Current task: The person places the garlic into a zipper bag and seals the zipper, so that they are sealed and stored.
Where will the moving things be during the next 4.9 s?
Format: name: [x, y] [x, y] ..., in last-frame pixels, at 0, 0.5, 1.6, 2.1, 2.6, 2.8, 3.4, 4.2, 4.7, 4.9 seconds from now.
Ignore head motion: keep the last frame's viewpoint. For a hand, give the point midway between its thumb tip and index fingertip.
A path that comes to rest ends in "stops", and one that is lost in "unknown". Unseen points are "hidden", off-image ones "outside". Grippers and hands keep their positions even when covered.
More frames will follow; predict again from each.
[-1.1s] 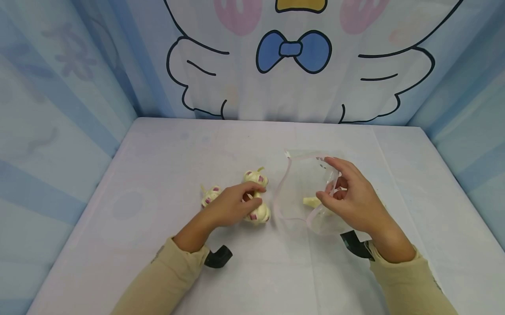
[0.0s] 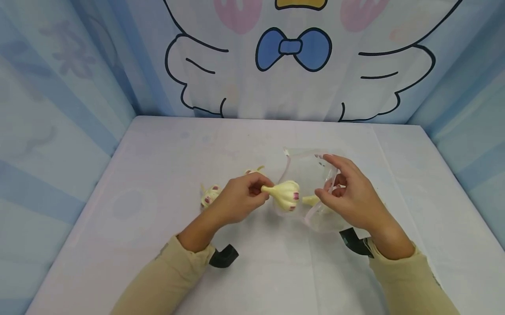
garlic bulb: [286, 194] [299, 203] [305, 203] [308, 197] [309, 197] [310, 197] [309, 197] [316, 190] [321, 186] [323, 184]
left hand: [272, 191] [288, 198] [299, 204] [299, 199] [302, 197] [303, 195] [306, 195] [316, 199] [318, 196] [310, 194]

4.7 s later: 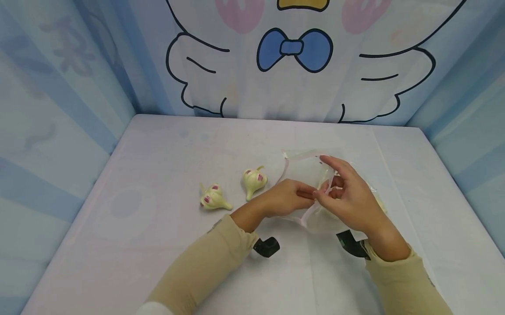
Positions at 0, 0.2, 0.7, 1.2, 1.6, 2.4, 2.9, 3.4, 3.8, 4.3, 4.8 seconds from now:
garlic bulb: [213, 199] [213, 199] [213, 199] [213, 199] [213, 199] [217, 199] [221, 199] [224, 201] [234, 202] [246, 201] [256, 198]
left hand: [318, 197] [310, 194] [274, 196] [238, 189] [226, 190] [225, 198] [231, 200] [236, 200] [240, 199] stops
right hand: [318, 175] [321, 174] stops

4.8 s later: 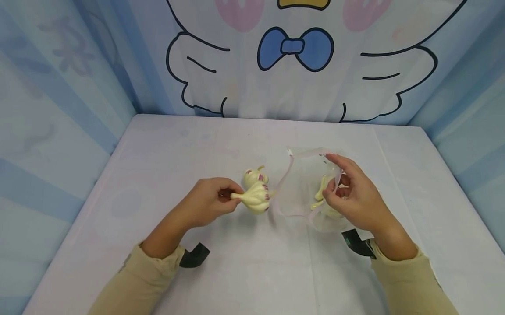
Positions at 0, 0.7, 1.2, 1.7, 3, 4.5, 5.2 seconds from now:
garlic bulb: [256, 198] [286, 195] [304, 186] [297, 176] [304, 189] [311, 196] [313, 195]
left hand: [243, 199] [273, 195] [293, 186] [287, 179] [292, 184] [307, 196] [299, 195]

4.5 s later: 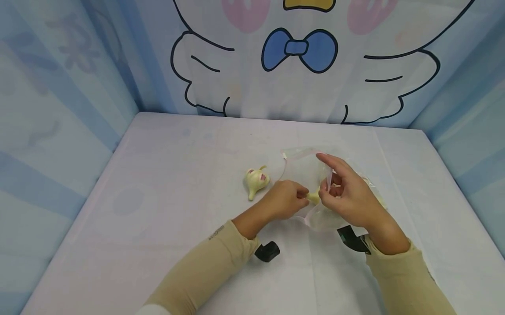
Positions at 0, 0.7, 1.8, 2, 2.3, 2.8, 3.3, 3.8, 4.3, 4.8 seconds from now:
garlic bulb: [256, 180] [256, 180] [256, 180] [261, 179] [261, 179] [259, 178] [257, 172] [261, 173] [273, 179] [283, 181]
left hand: [309, 197] [301, 196] [257, 181] [257, 181] [258, 181] [254, 176] [250, 172] [247, 174] [255, 180] [262, 180]

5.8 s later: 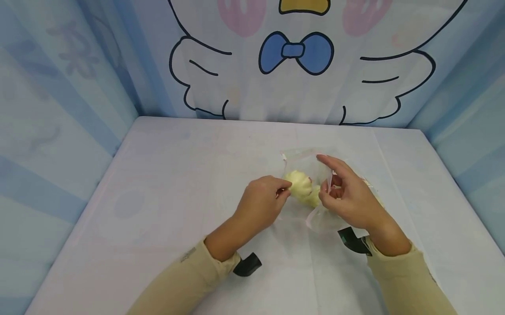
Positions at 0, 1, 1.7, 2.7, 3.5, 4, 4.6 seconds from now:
garlic bulb: [299, 184] [305, 184] [307, 185] [309, 184] [311, 182] [315, 182] [317, 183]
left hand: [291, 189] [293, 191] [296, 187] [310, 191] [307, 187] [311, 189] [310, 192]

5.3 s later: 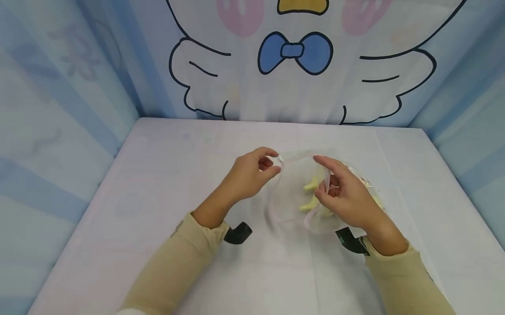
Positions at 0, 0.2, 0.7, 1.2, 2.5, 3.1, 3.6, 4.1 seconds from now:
clear printed zipper bag: [319, 191] [320, 191] [320, 190] [313, 173] [302, 168] [307, 174] stops
left hand: [282, 164] [282, 156] [278, 152] [260, 146] [254, 176] [256, 182] stops
right hand: [315, 175] [314, 176] [312, 180] [323, 182] [305, 184] [259, 191] [262, 189] [270, 189]

